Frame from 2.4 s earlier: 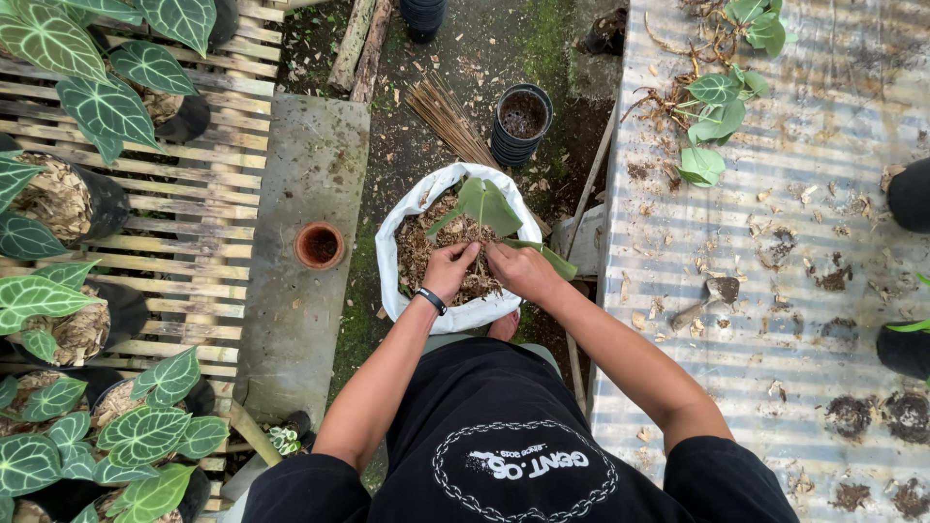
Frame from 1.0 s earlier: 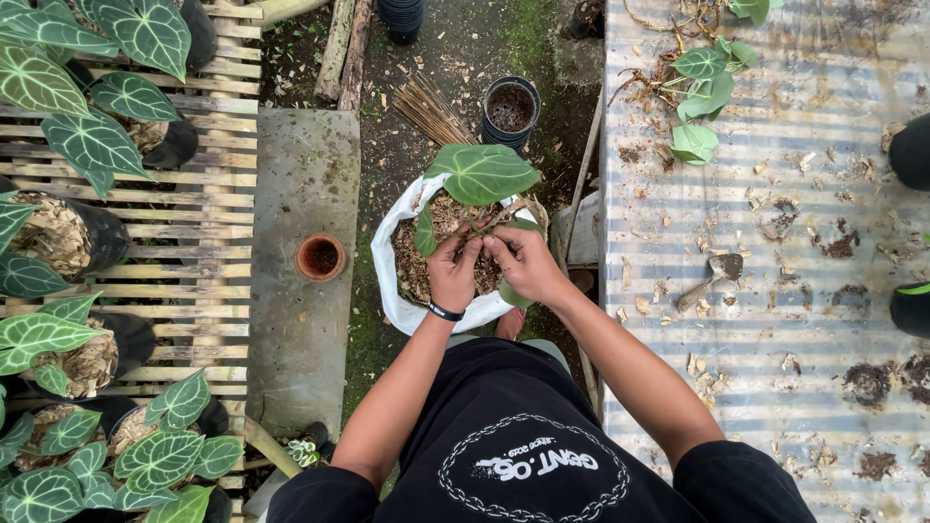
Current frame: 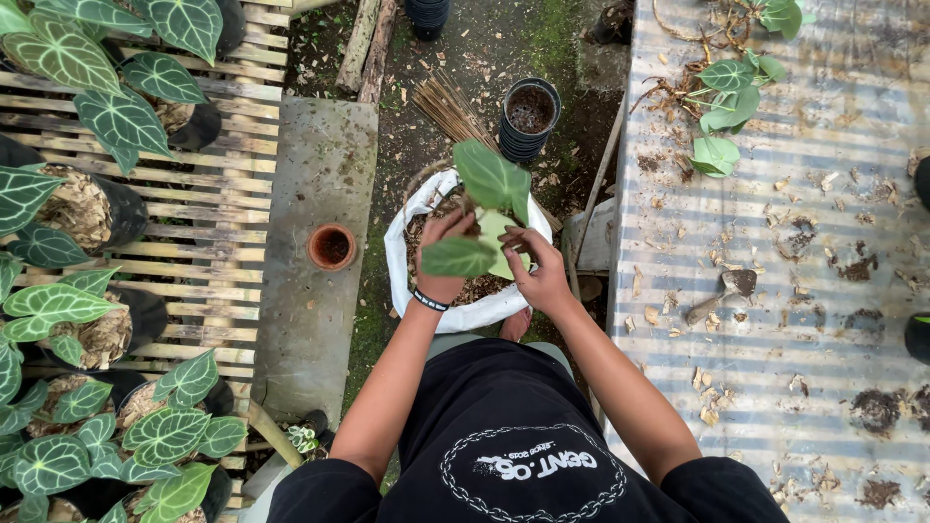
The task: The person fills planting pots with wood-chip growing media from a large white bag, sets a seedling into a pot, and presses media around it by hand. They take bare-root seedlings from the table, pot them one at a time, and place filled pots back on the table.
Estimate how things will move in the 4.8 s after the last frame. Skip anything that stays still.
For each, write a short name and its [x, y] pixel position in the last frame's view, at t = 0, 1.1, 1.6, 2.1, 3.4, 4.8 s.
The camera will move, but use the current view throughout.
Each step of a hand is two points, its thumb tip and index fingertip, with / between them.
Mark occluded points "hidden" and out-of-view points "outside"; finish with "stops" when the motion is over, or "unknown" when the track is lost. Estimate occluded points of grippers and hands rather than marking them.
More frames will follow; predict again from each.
bare-root seedling with green leaves: [478, 211] [502, 228] [530, 216] [677, 202] [745, 228] [844, 66]
large white bag of wood chips: [462, 253] [462, 253] [462, 253] [477, 251] [489, 244] [473, 254]
left hand: [476, 244]/[470, 217] [497, 261]/[498, 228] [447, 240]/[442, 236] [441, 284]/[436, 270] [607, 271]/[614, 247] [475, 342]/[475, 322]
right hand: [508, 253]/[508, 233] [495, 258]/[500, 233] [529, 240]/[534, 219] [677, 179]/[688, 182] [778, 219]/[796, 211] [552, 504]/[556, 499]

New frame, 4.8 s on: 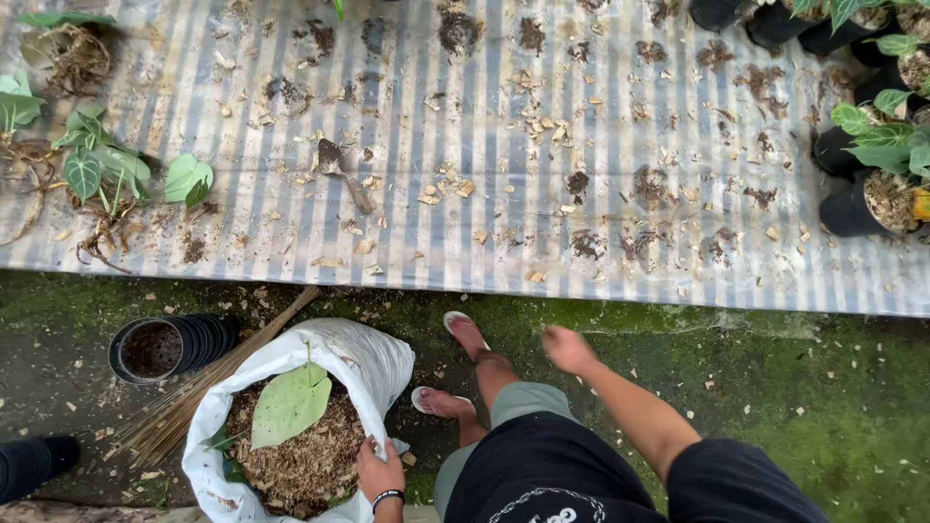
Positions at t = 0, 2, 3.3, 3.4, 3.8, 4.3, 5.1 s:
black pot with heart-leaved plant: hidden [458, 15] [336, 403] [326, 403] [304, 398] [286, 411] [257, 379]
right hand: [541, 340]/[540, 331] [474, 16]/[489, 6] [365, 396]/[350, 383] [354, 396]/[338, 382] [321, 380]/[303, 369] [308, 387]/[299, 370] [289, 369]/[282, 349]

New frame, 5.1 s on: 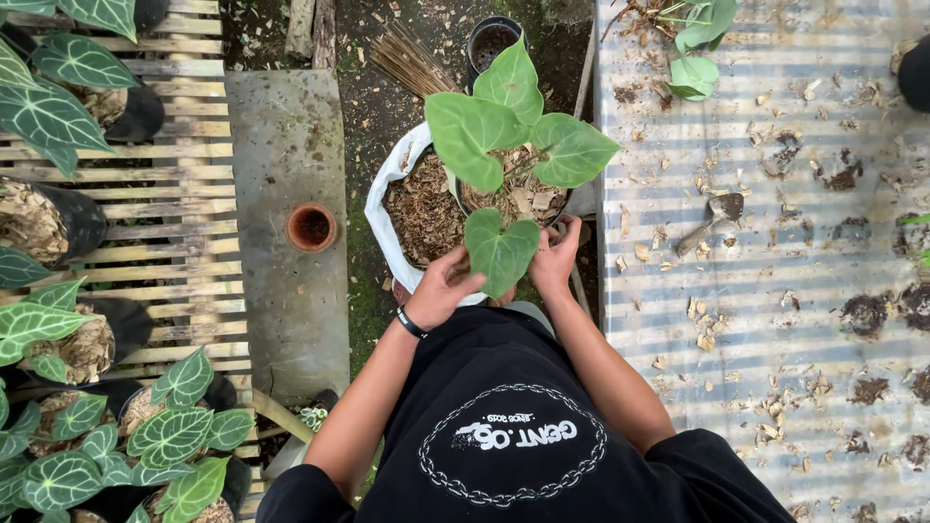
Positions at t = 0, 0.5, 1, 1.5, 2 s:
black pot with heart-leaved plant: [510, 185] [504, 205] [489, 197] [497, 176] [489, 211]
left hand: [475, 274]/[479, 245] [485, 223]/[475, 188] [473, 218]/[459, 184] [465, 206]/[450, 185] [453, 201]/[442, 197]
right hand: [539, 224]/[556, 213] [521, 240]/[540, 222] [522, 227]/[534, 208] [587, 167]/[548, 167] [529, 183]/[486, 197]

